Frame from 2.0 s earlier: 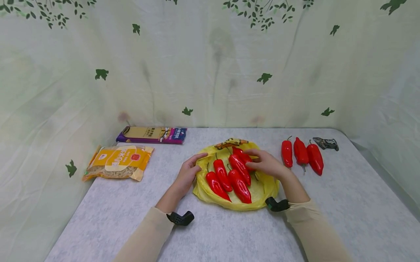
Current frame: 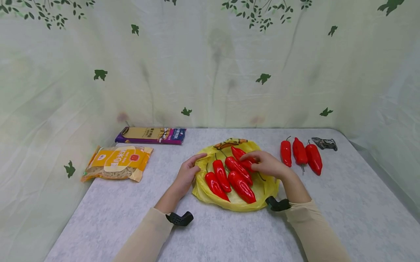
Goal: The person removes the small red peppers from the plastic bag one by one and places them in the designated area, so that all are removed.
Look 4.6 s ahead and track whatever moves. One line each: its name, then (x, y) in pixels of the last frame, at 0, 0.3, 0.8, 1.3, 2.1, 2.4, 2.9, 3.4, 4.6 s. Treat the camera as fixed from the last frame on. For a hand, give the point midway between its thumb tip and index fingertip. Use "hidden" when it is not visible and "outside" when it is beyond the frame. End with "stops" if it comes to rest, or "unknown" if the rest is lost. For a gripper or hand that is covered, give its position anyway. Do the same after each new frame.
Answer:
small red pepper: (243, 158) (246, 157) (254, 147) (263, 142) (285, 135) (294, 134) (303, 135) (311, 137) (326, 145)
right hand: (239, 165) (239, 163) (246, 154) (255, 148) (276, 137) (284, 134) (293, 133) (302, 134) (319, 142)

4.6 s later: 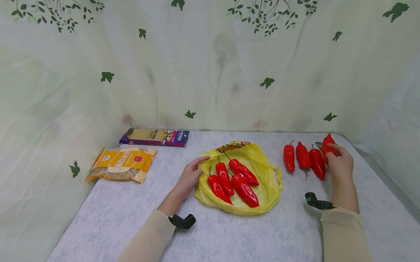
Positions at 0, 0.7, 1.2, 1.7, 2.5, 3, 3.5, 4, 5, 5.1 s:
small red pepper: (330, 149) (330, 157) (329, 158) (327, 158) (330, 160) stops
right hand: (323, 147) (328, 156) (325, 158) (324, 159) (331, 151) (323, 140) (309, 132) (296, 131) (266, 145) (264, 147)

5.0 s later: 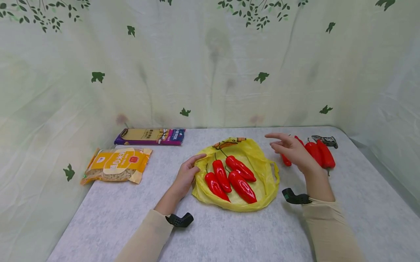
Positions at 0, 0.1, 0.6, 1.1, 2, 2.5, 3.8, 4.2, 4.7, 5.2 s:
left hand: (197, 162) (197, 162) (197, 162) (197, 162) (195, 160) (194, 153) (206, 168) (207, 171) (212, 177) (213, 181)
right hand: (261, 141) (259, 142) (254, 151) (250, 156) (247, 154) (250, 154) (253, 161) stops

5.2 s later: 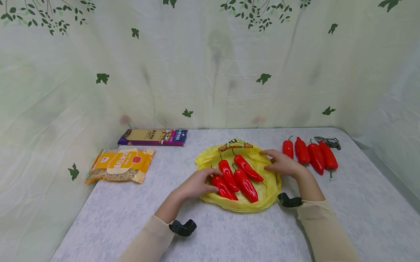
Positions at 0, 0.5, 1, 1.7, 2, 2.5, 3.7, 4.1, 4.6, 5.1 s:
small red pepper: (223, 188) (227, 191) (229, 186) (214, 164) (204, 155) (189, 145) (165, 145) (162, 151) (163, 155) (165, 156)
left hand: (215, 182) (215, 185) (213, 179) (197, 163) (187, 156) (173, 147) (151, 147) (149, 152) (152, 156) (156, 161)

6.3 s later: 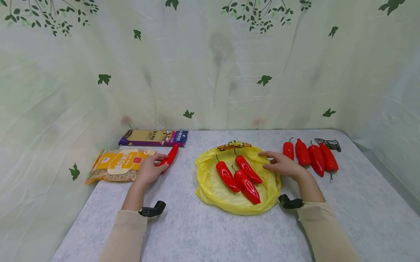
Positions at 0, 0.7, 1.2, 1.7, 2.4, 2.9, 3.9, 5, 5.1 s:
left hand: (162, 160) (158, 161) (156, 155) (161, 148) (172, 145) (184, 148) (208, 160) (222, 176) (222, 176)

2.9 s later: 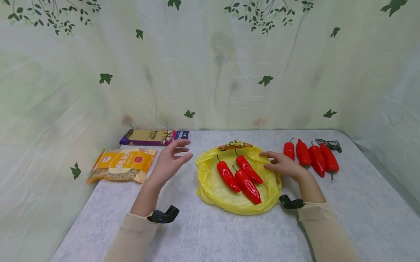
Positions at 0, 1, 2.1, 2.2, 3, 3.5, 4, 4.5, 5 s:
left hand: (185, 148) (210, 160) (223, 176) (223, 176) (223, 184) (222, 185) (223, 187) (223, 187) (224, 179)

